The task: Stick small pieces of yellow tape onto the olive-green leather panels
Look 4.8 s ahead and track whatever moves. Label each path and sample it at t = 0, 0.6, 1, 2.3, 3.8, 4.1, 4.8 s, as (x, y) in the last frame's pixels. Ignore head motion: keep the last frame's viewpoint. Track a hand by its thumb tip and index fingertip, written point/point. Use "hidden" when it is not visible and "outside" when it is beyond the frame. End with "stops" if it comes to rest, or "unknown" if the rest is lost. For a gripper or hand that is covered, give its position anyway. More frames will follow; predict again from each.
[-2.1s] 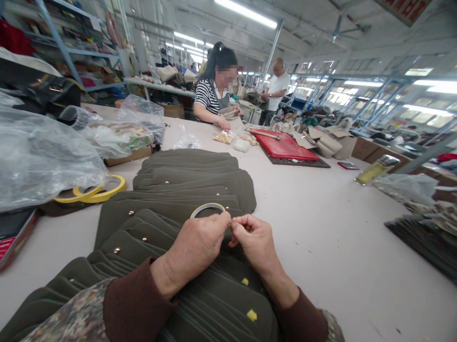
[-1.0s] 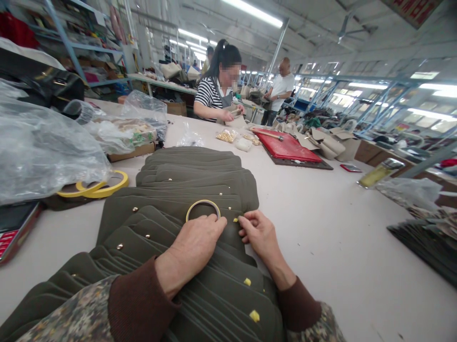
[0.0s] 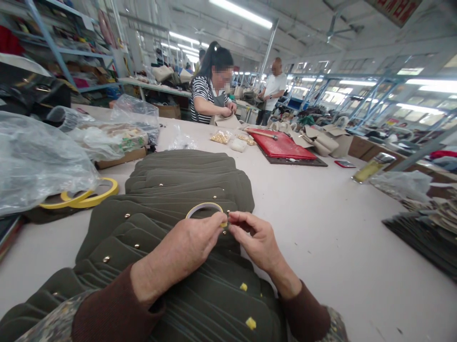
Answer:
thin yellow tape roll: (205, 213) (201, 215) (196, 212) (195, 217) (204, 214) (205, 215) (196, 214)
left hand: (217, 230)/(225, 224) (215, 229)/(216, 236) (213, 231)/(214, 235) (207, 235)/(212, 239) (218, 230)/(227, 223) (219, 234)/(227, 219) (213, 231)/(216, 236)
right hand: (232, 228)/(228, 218) (230, 231)/(224, 235) (231, 227)/(231, 227) (231, 236)/(232, 238) (231, 235)/(231, 247) (230, 232)/(223, 231) (234, 220)/(234, 223)

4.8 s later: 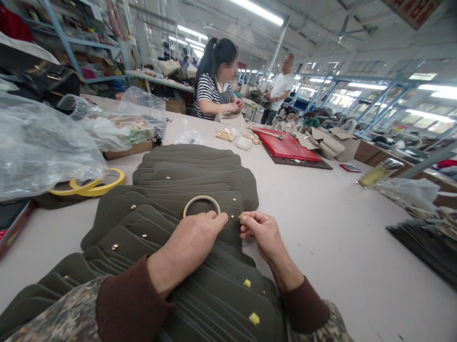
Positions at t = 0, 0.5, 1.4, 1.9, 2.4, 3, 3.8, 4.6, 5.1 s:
thin yellow tape roll: (202, 208) (203, 211) (199, 197) (203, 205) (211, 207) (208, 208) (204, 211) stops
left hand: (219, 226)/(221, 231) (217, 231)/(218, 235) (216, 215)/(217, 218) (214, 224)/(215, 229) (223, 226)/(233, 214) (223, 224)/(223, 230) (218, 229)/(220, 234) (216, 238)/(218, 247) (217, 236)/(218, 245)
right hand: (239, 216)/(239, 219) (234, 221)/(231, 224) (231, 224)/(229, 227) (240, 220)/(233, 218) (236, 227)/(230, 222) (235, 226)/(231, 229) (236, 223)/(237, 226) (236, 237)/(234, 239) (236, 237)/(234, 243)

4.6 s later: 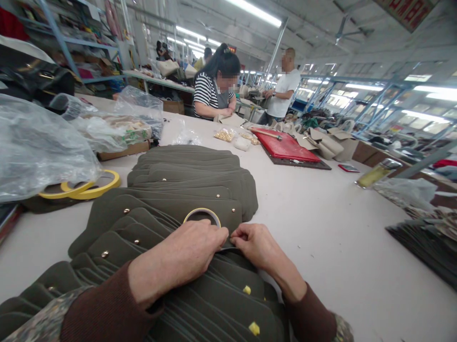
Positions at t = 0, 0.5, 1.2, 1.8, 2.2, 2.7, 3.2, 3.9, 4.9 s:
thin yellow tape roll: (202, 219) (203, 218) (211, 216) (206, 212) (200, 207) (202, 209) (200, 209) (209, 209) (206, 209)
left hand: (214, 243)/(216, 252) (215, 241)/(216, 250) (223, 235)/(236, 220) (220, 228)/(220, 237) (213, 227)/(216, 234) (214, 230)/(217, 235) (214, 230)/(216, 235) (223, 226)/(232, 219) (223, 224)/(222, 229)
right hand: (235, 240)/(233, 243) (235, 241)/(233, 247) (240, 231)/(233, 226) (233, 229)/(228, 233) (243, 216)/(242, 218) (235, 223)/(233, 227) (237, 226)/(235, 230) (238, 227)/(233, 224) (241, 217)/(239, 220)

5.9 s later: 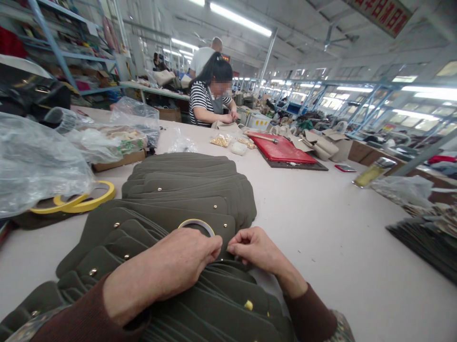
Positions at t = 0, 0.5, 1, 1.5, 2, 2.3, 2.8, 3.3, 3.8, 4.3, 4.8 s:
thin yellow tape roll: (196, 229) (196, 229) (195, 230) (195, 230) (196, 222) (205, 220) (205, 223) (201, 223) (204, 222) (197, 221) (197, 220)
small yellow tape piece: (236, 230) (235, 232) (231, 244) (233, 245) (231, 250) (233, 260) stops
left hand: (209, 253)/(209, 264) (211, 251)/(209, 262) (212, 252)/(211, 261) (212, 251)/(211, 261) (210, 244)/(212, 251) (215, 242)/(224, 238) (218, 243)/(222, 238) (216, 235)/(217, 244) (221, 239)/(221, 244) (211, 242)/(214, 245) (211, 241)/(214, 245)
right hand: (230, 249)/(230, 253) (237, 232)/(237, 234) (235, 247)/(233, 251) (238, 248)/(239, 250) (234, 250)/(234, 257) (234, 237)/(229, 235) (233, 240)/(226, 246) (226, 234)/(226, 239) (240, 222)/(241, 225) (235, 225)/(233, 229) (235, 226)/(232, 230)

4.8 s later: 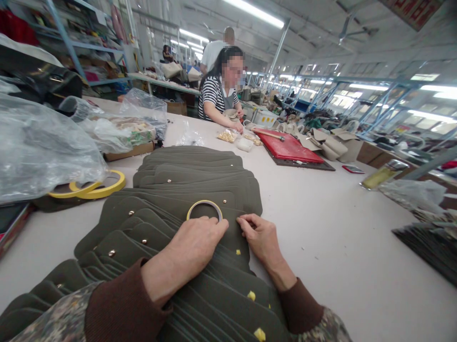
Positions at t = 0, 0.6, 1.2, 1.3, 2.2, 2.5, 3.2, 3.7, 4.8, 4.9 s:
thin yellow tape roll: (204, 212) (199, 204) (208, 213) (209, 212) (197, 209) (194, 214) (194, 216) (194, 216) (208, 214) (210, 214)
small yellow tape piece: hidden hidden hidden hidden (233, 226) (227, 235) hidden hidden hidden hidden
left hand: (217, 233)/(220, 237) (213, 222)/(216, 226) (220, 230)/(230, 217) (221, 231)/(229, 220) (214, 228)/(215, 233) (208, 233)/(213, 235) (207, 234)/(214, 238) (208, 234)/(213, 238) (223, 233)/(230, 220) (223, 234)/(228, 228)
right hand: (241, 220)/(237, 223) (244, 226)/(228, 219) (234, 231)/(228, 225) (233, 231)/(225, 228) (233, 226)/(233, 227) (228, 235)/(226, 236) (226, 238)/(221, 235) (228, 240)/(224, 243) (236, 233)/(228, 232) (237, 232)/(229, 237)

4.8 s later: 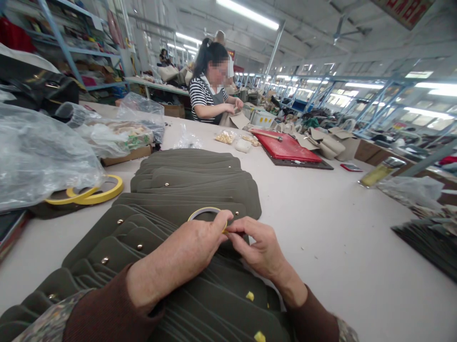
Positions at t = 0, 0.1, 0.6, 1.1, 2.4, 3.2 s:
thin yellow tape roll: (207, 217) (208, 217) (214, 220) (203, 217) (195, 211) (199, 216)
left hand: (222, 236)/(229, 222) (222, 236)/(227, 230) (226, 237)/(228, 245) (216, 238)/(219, 243) (212, 229)/(216, 235) (219, 238)/(219, 237)
right hand: (235, 235)/(226, 234) (236, 234)/(228, 239) (242, 217)/(243, 221) (237, 221)/(237, 225) (236, 234)/(235, 239) (231, 235)/(228, 243)

